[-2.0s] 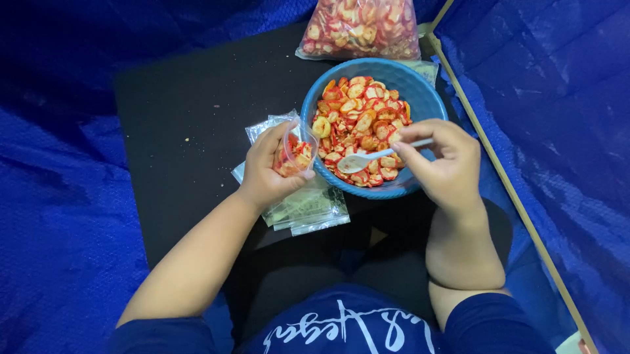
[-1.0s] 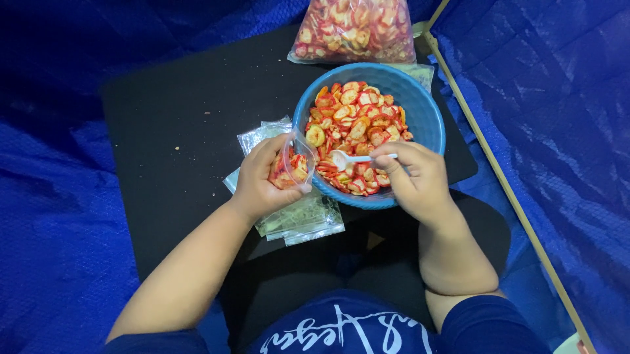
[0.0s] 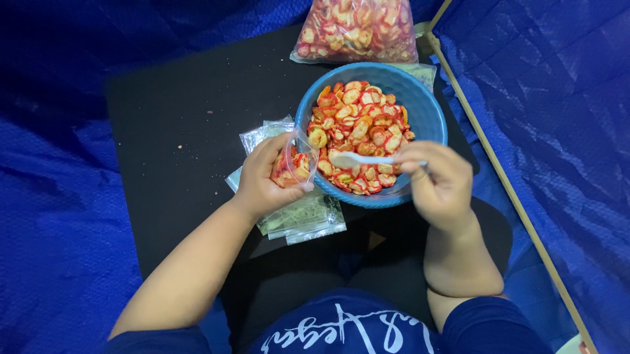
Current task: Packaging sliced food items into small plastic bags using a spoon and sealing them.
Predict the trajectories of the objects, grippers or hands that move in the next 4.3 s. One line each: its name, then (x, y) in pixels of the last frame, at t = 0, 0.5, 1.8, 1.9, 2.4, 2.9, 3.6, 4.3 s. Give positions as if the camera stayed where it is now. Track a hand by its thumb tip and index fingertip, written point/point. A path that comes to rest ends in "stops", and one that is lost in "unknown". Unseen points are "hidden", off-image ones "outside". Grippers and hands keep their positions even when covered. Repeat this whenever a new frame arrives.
white plastic spoon: (375, 160) (373, 157) (378, 149) (382, 147) (369, 155) (392, 150) (361, 183) hidden
small zip bag of red slices: (294, 163) (295, 163) (293, 163) (293, 163) (294, 164) (294, 165) (286, 157) (343, 180)
left hand: (318, 192)/(298, 136) (318, 192)/(297, 133) (318, 193)/(296, 134) (318, 193)/(297, 134) (318, 192)/(297, 135) (318, 192)/(296, 135) (313, 181)/(283, 126) (362, 211)/(321, 146)
right hand: (403, 162)/(394, 163) (389, 177)/(384, 178) (417, 137)/(406, 141) (421, 135)/(411, 137) (406, 161)/(398, 160) (439, 156)/(428, 157) (379, 216)/(372, 200) (354, 209)/(360, 168)

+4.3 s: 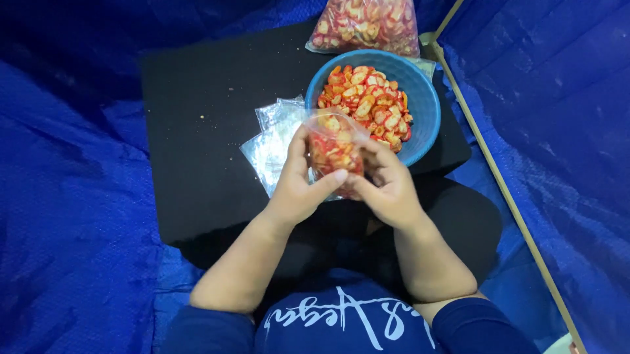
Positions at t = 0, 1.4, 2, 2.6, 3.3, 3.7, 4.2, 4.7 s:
small zip bag of red slices: (336, 152) (348, 172) (354, 173) (355, 175) (354, 161) (355, 164) (352, 158) (346, 158)
left hand: (351, 181)/(316, 120) (340, 172)/(340, 166) (355, 183)/(346, 158) (354, 185)/(345, 153) (358, 195)/(344, 171) (359, 195)/(348, 176) (342, 180)/(342, 175) (346, 188)/(339, 176)
right hand: (345, 182)/(352, 143) (366, 174)/(359, 160) (371, 169)/(368, 161) (367, 177)/(369, 154) (356, 195)/(359, 164) (364, 183)/(363, 173) (361, 180)/(357, 166) (354, 186)/(356, 172)

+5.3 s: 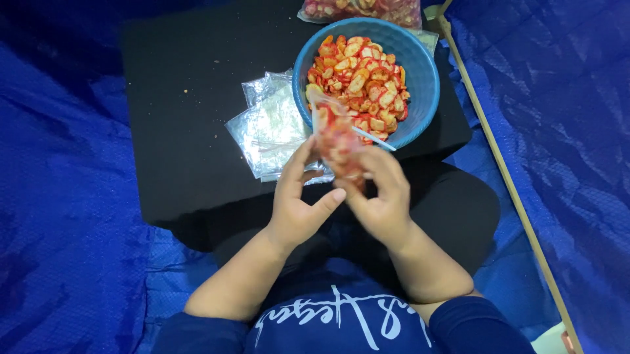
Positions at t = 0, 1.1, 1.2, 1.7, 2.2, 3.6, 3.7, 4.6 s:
small zip bag of red slices: (339, 143) (337, 168) (339, 169) (340, 176) (342, 178) (337, 154) (339, 149) (344, 175)
left hand: (346, 193)/(313, 137) (324, 184)/(331, 150) (331, 180)/(331, 151) (312, 159)/(327, 143) (299, 148)/(313, 126) (341, 195)/(334, 182) (341, 195)/(333, 178) (348, 196)/(343, 159)
right hand: (334, 181)/(349, 157) (355, 189)/(353, 158) (351, 190)/(354, 154) (358, 177)/(348, 169) (360, 177)/(353, 163) (353, 187)/(350, 175) (349, 189)/(350, 177) (345, 196)/(341, 166)

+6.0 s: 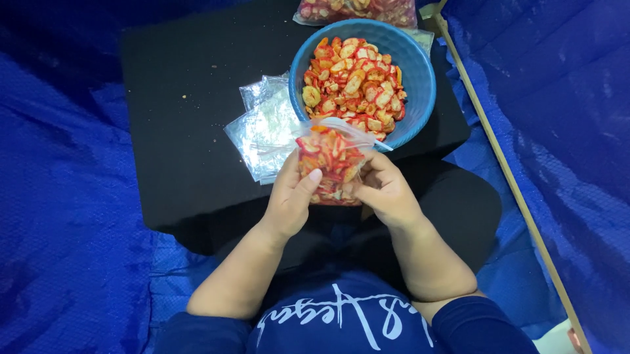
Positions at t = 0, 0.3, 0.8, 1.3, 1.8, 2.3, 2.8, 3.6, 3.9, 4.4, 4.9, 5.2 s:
small zip bag of red slices: (332, 164) (338, 171) (340, 168) (335, 165) (344, 164) (351, 167) (346, 166) (324, 158) (333, 179) (341, 175) (337, 167) (334, 168)
left hand: (317, 171)/(332, 152) (318, 167)/(329, 160) (341, 181)/(333, 164) (343, 193)/(336, 171) (346, 206)/(339, 169) (346, 199)/(341, 160) (347, 194)/(341, 169) (349, 211)/(334, 151) (333, 222)/(340, 189) (349, 220)/(336, 167) (341, 192)/(336, 168) (332, 187)/(331, 170)
right hand: (343, 188)/(347, 164) (340, 197)/(342, 170) (347, 187)/(355, 151) (345, 192)/(354, 140) (351, 187)/(362, 140) (355, 184)/(360, 161) (358, 175)/(356, 154) (354, 203)/(349, 156) (352, 197)/(354, 149) (350, 182)/(347, 164) (353, 177)/(342, 179) (348, 183)/(344, 155)

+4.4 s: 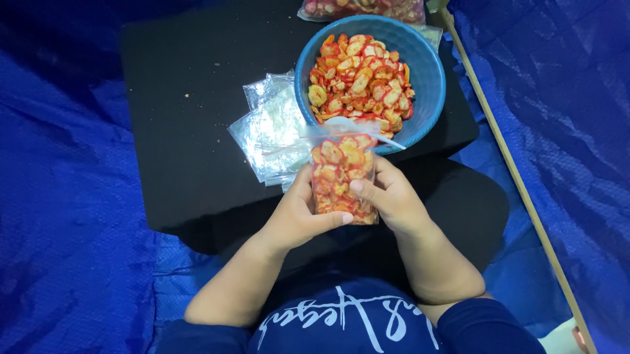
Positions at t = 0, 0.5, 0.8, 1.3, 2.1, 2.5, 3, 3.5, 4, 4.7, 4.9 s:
small zip bag of red slices: (344, 175) (339, 167) (337, 168) (337, 176) (342, 175) (365, 146) (363, 149) (337, 158) (323, 166) (322, 157) (315, 160)
left hand: (352, 221)/(338, 166) (344, 193)/(339, 168) (335, 188)/(333, 170) (337, 187)/(332, 160) (324, 178)/(334, 164) (316, 168)/(332, 152) (328, 186)/(329, 160) (315, 186)/(303, 143) (301, 184)/(294, 148) (291, 180)/(286, 118) (317, 202)/(303, 154)
right hand: (353, 182)/(350, 164) (356, 177)/(345, 179) (351, 183)/(347, 154) (362, 179)/(365, 158) (352, 182)/(349, 165) (384, 161)/(383, 143) (367, 180)/(378, 137) (390, 159)/(385, 142) (357, 181)/(359, 178) (361, 176)/(356, 180) (347, 182)/(343, 180)

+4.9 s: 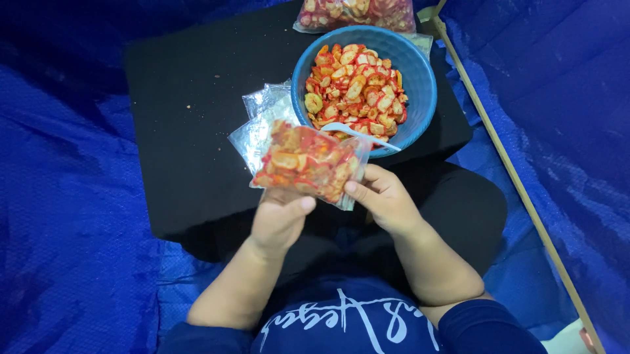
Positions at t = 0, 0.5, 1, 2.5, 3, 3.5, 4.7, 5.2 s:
small zip bag of red slices: (311, 164) (312, 170) (330, 166) (335, 183) (333, 180) (333, 185) (333, 199) (336, 203)
left hand: (314, 205)/(299, 159) (329, 194)/(311, 158) (296, 180)/(301, 152) (347, 210)/(332, 168) (334, 193)/(329, 174) (333, 195)/(329, 167) (323, 187)/(328, 160) (332, 195)/(340, 177)
right hand: (343, 184)/(338, 182) (350, 174)/(345, 186) (386, 156)/(376, 167) (342, 195)/(344, 154) (349, 192)/(349, 176) (350, 183)/(346, 164) (347, 179)/(349, 155) (354, 180)/(351, 179)

